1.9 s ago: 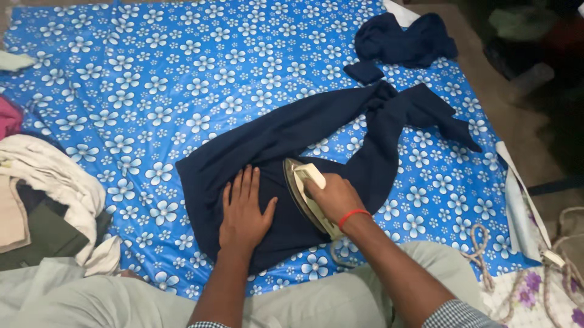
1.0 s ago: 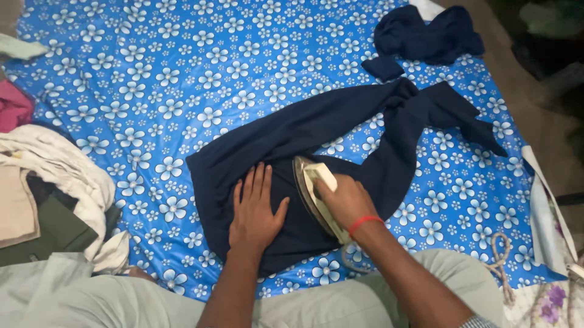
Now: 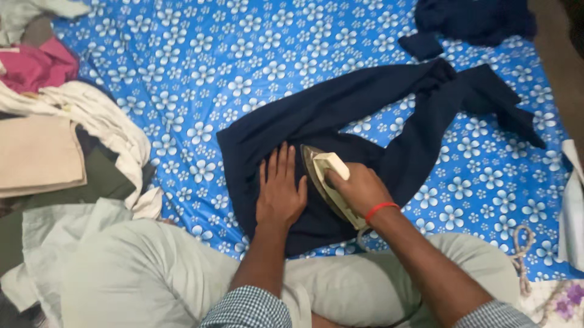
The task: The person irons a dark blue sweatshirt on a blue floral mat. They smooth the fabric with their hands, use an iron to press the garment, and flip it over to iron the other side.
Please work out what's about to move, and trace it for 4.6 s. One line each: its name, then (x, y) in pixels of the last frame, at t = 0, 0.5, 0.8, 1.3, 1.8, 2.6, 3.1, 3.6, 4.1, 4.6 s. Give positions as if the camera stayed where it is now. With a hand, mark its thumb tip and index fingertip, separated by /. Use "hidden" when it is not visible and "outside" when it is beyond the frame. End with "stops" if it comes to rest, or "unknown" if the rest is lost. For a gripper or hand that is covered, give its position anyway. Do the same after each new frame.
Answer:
cream electric iron: (333, 186) (338, 176) (338, 187) (338, 176) (341, 180) (343, 177) (344, 178) (339, 173) (338, 182) (344, 155)
left hand: (304, 179)/(289, 148) (305, 178)/(291, 147) (307, 179)/(292, 148) (311, 180)/(292, 147) (312, 184)/(293, 149) (313, 183)/(295, 148) (313, 183)/(295, 149) (315, 196)/(300, 153) (307, 211)/(297, 154) (316, 246)/(316, 198)
right hand: (329, 174)/(335, 179) (328, 165)/(335, 170) (334, 177)/(340, 180) (337, 166)/(345, 176) (337, 170)/(343, 178) (337, 164)/(342, 170) (336, 162)/(342, 172) (333, 152)/(337, 160) (333, 161)/(338, 170) (335, 139)/(339, 150)

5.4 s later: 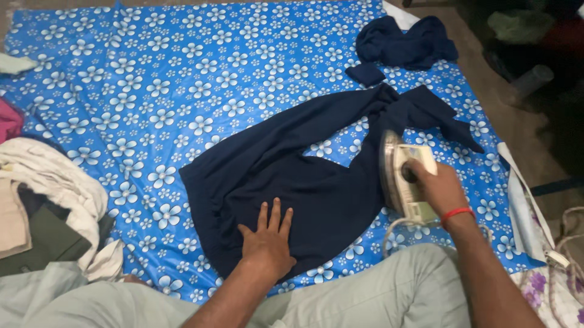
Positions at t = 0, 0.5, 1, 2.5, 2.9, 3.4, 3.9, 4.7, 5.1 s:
cream electric iron: (408, 180) (463, 190) (477, 169) stops
dark blue sweatshirt with white logos: (285, 169) (285, 169) (293, 168) (322, 144) (309, 141) (313, 148) (308, 161) (317, 148) (316, 154)
left hand: (294, 264)/(289, 209) (280, 247)/(288, 211) (240, 182)/(248, 170) (199, 143)/(197, 145) (174, 133)/(168, 130) (303, 202)/(301, 174) (272, 169)/(272, 164) (246, 175)/(261, 157) (245, 210)/(278, 179)
right hand: (410, 164)/(409, 174) (460, 173)/(481, 171) (379, 166)/(378, 151) (454, 127)/(450, 124) (485, 134)/(479, 132) (315, 191)/(319, 178) (362, 184)/(349, 166) (436, 135)/(431, 119) (428, 155)/(435, 135)

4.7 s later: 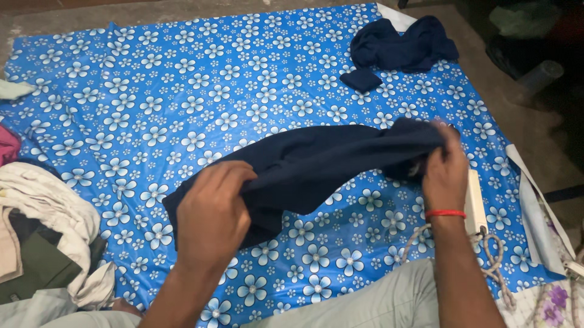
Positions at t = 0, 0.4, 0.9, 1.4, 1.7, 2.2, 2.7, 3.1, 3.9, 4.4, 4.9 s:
dark blue sweatshirt with white logos: (306, 166) (310, 169) (307, 180) (303, 179) (299, 175) (310, 173) (317, 175) (302, 178) (307, 182) (306, 178) (308, 176)
left hand: (235, 194)/(250, 175) (238, 228)/(272, 195) (247, 253)/(270, 219) (262, 256)/(271, 212) (266, 259)/(273, 209) (268, 216)/(255, 169) (277, 207)/(268, 199) (265, 209)/(258, 204) (280, 218)/(264, 201) (265, 216)/(256, 215) (288, 230)/(288, 214)
right hand: (438, 143)/(432, 126) (432, 162)/(439, 142) (392, 163)/(411, 140) (381, 157)/(388, 149) (349, 175)/(347, 161) (389, 156)/(383, 138) (473, 136)/(490, 128) (461, 125)/(509, 115) (416, 153)/(433, 138) (413, 143)/(423, 128) (397, 150)/(398, 141)

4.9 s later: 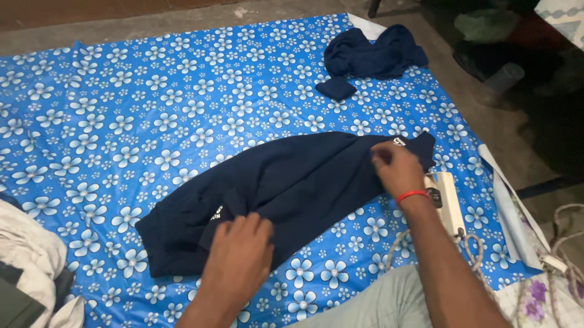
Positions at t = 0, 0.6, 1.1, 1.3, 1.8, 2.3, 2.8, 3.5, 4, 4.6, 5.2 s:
cream electric iron: (443, 205) (443, 205) (443, 205) (433, 212) (455, 199) (342, 188) (343, 203) (336, 219) (325, 215) (340, 200) (348, 190)
dark blue sweatshirt with white logos: (287, 191) (286, 193) (286, 193) (286, 193) (286, 193) (286, 193) (273, 195) (269, 193) (263, 192) stops
left hand: (268, 249)/(268, 232) (267, 272)/(280, 227) (256, 260)/(281, 228) (257, 258)/(280, 229) (257, 261)/(274, 232) (256, 270)/(271, 237) (307, 237)/(310, 216) (279, 239)/(277, 201) (258, 242)/(255, 205) stops
right hand: (374, 160)/(375, 151) (332, 210)/(349, 169) (439, 185)/(467, 170) (437, 189)/(460, 178) (460, 181)/(475, 179) (353, 173)/(360, 159) (349, 178)/(354, 179) (335, 188)/(335, 210) (324, 185)/(331, 205) (347, 172)/(353, 190) (351, 163)/(355, 188)

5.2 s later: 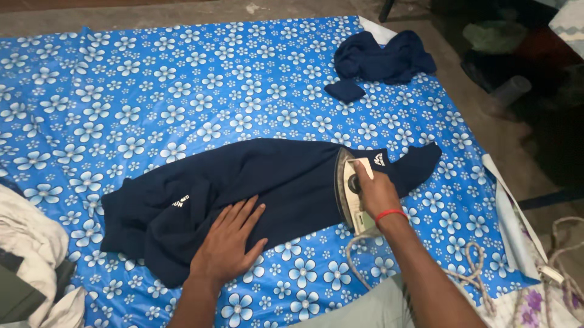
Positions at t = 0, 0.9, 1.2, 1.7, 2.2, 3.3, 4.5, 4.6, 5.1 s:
cream electric iron: (356, 191) (326, 205) (331, 198) (345, 200) (351, 191) stops
right hand: (357, 165)/(359, 190) (321, 181)/(329, 200) (330, 175)/(336, 192) (342, 172)/(348, 192) (351, 167)/(355, 192) (354, 163)/(355, 191) stops

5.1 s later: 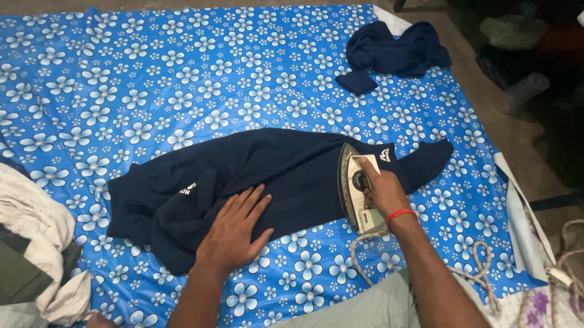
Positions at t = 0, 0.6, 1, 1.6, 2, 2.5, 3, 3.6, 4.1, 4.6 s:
cream electric iron: (361, 189) (393, 184) (391, 188) (390, 183) (354, 195) (337, 200) (334, 189) (340, 198) (344, 178) (347, 188)
right hand: (363, 159)/(363, 189) (401, 168)/(400, 167) (398, 153)/(392, 182) (397, 167)/(397, 166) (356, 176)/(355, 174) (338, 177)/(339, 182) (342, 180)/(339, 169) (350, 187)/(350, 170) (354, 173)/(351, 161) (355, 172)/(352, 160)

